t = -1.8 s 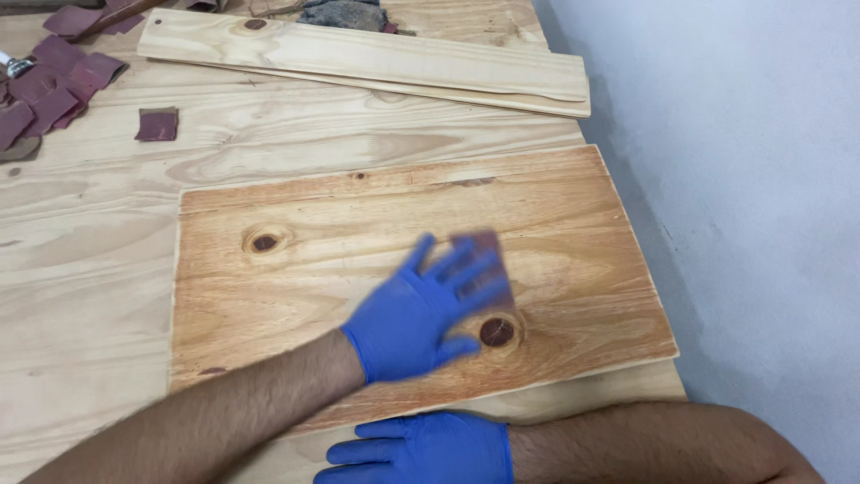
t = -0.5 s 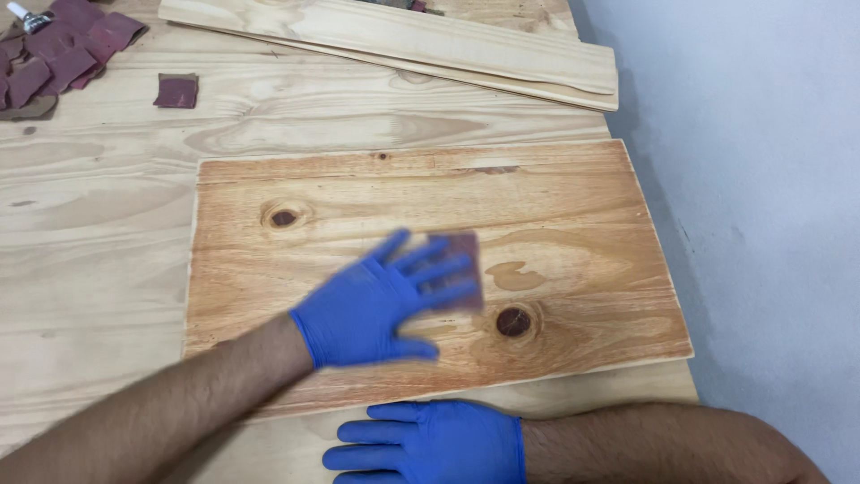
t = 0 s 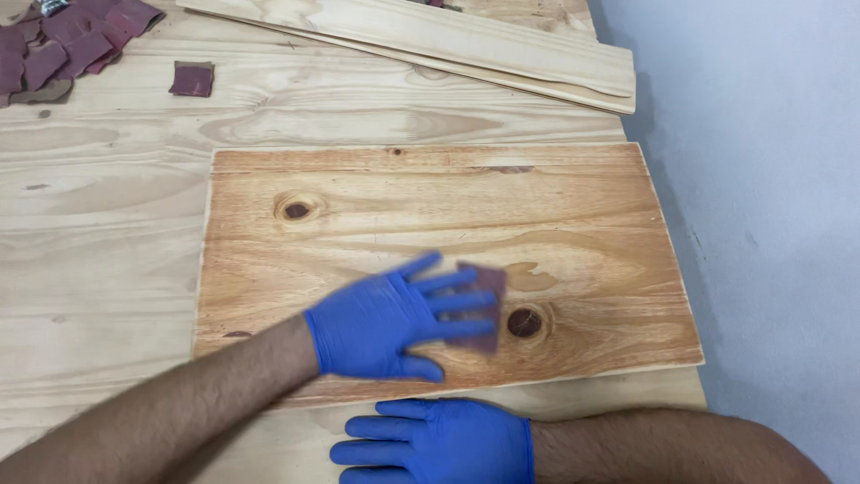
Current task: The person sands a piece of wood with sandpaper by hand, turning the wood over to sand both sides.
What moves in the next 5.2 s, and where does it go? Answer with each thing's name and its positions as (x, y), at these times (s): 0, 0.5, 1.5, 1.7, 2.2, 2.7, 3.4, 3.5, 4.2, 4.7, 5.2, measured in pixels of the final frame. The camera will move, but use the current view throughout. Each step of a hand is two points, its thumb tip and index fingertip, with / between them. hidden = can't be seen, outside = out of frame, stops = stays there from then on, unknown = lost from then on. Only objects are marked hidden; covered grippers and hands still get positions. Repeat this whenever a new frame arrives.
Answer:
wide knotty wooden board: (441, 266) (441, 266) (441, 266) (441, 266) (435, 271) (469, 294) (506, 361) (504, 361) (505, 365) (502, 365) (502, 372)
maroon sandpaper piece: (474, 308) (475, 339) (425, 330) (315, 221) (363, 324) (411, 209) (501, 287) (531, 251) (471, 257) (449, 233) (385, 304)
left hand: (444, 370)/(488, 313) (437, 393)/(484, 337) (390, 392)/(428, 325) (337, 310)/(348, 235) (250, 266)/(219, 211) (287, 299)/(244, 225) (320, 301)/(306, 237) (318, 300)/(307, 238) (317, 303)/(306, 242) (315, 304)/(304, 240) (306, 296)/(307, 240)
right hand: outside/(344, 477) outside/(349, 479) outside/(350, 479) outside/(346, 482) (346, 426)/(337, 307) (376, 258)/(395, 184) (465, 357)/(482, 265) (485, 303)/(514, 229) (420, 319)/(456, 235) (404, 289)/(436, 212) (350, 387)/(370, 280)

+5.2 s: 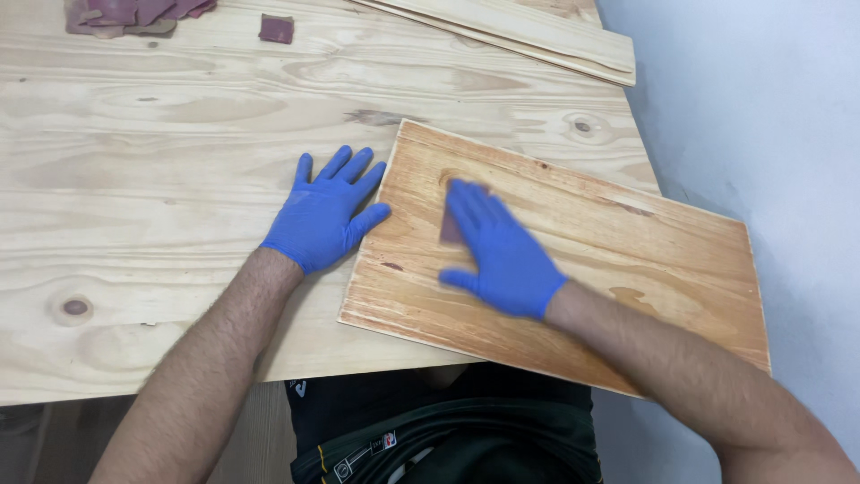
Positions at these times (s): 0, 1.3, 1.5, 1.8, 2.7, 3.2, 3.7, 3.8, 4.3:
maroon sandpaper piece: (462, 214) (437, 152) (396, 215) (390, 210) (406, 161) (427, 140) (438, 168) (465, 147) (499, 187)
left hand: (392, 206)/(385, 169) (369, 204)/(384, 171) (368, 203)/(384, 171) (334, 186)/(345, 152) (327, 181)/(330, 144) stops
right hand: (431, 280)/(446, 198) (404, 198)/(427, 139) (364, 291)/(380, 202) (371, 283)/(373, 196) (370, 229)/(392, 152) (393, 190)/(414, 127) (411, 229)/(425, 160) (428, 185)/(455, 130) (468, 249)/(485, 179)

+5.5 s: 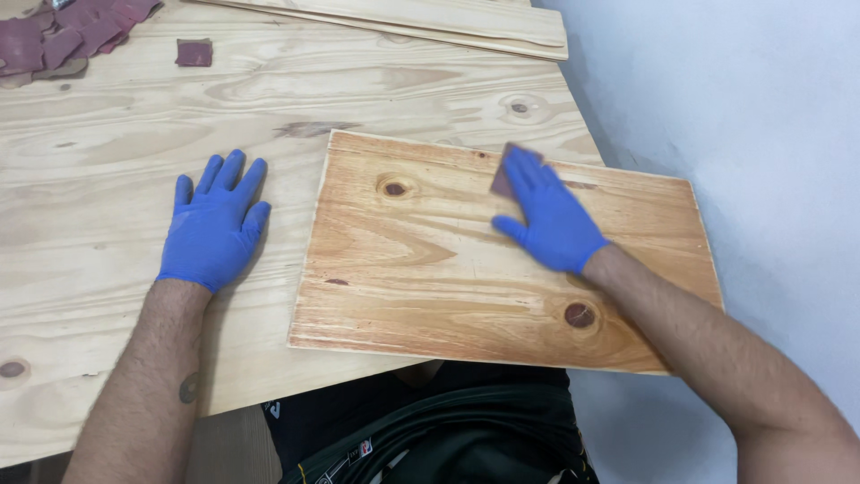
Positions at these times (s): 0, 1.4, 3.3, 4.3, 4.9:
maroon sandpaper piece: (516, 173) (593, 182) (596, 383) (633, 246) (576, 233)
right hand: (487, 225)/(502, 166) (550, 229)/(578, 165) (499, 419)/(592, 348) (565, 265)/(631, 222) (511, 276)/(566, 218)

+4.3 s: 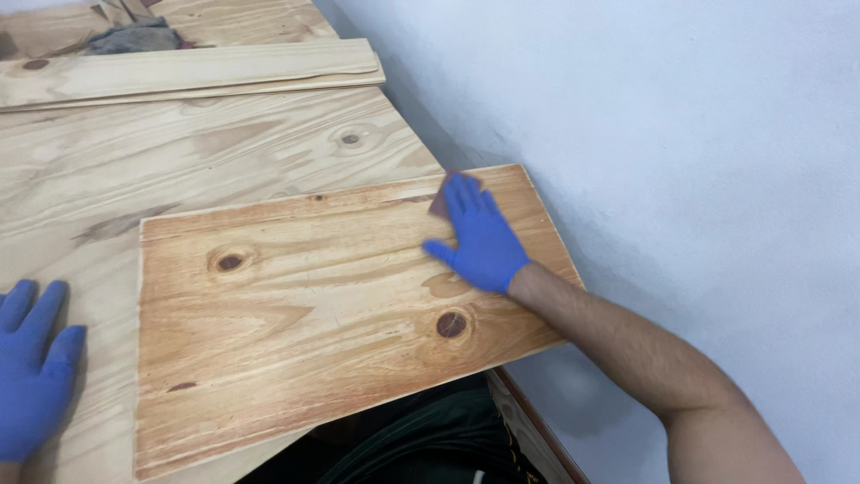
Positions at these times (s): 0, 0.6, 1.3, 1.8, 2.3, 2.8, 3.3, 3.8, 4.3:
wide knotty wooden board: (353, 302) (353, 302) (353, 302) (353, 302) (351, 283) (361, 280) (392, 252) (410, 246) (414, 240)
maroon sandpaper piece: (454, 198) (408, 222) (270, 387) (299, 331) (284, 267) (386, 207) (449, 194) (487, 182) (502, 208)
left hand: (75, 329)/(58, 287) (86, 327)/(71, 282) (75, 439)/(31, 405) (367, 339)/(316, 287) (349, 275)/(292, 226) (435, 222)/(407, 178) (487, 211)/(463, 168) (525, 198)/(509, 157) (544, 245)/(537, 199)
right hand: (421, 250)/(439, 181) (388, 294)/(391, 214) (328, 455)/(241, 399) (452, 308)/(410, 247) (541, 277)/(553, 225) (555, 284)/(560, 241) (597, 275)/(565, 231) (646, 287)/(584, 235) (653, 289)/(581, 240)

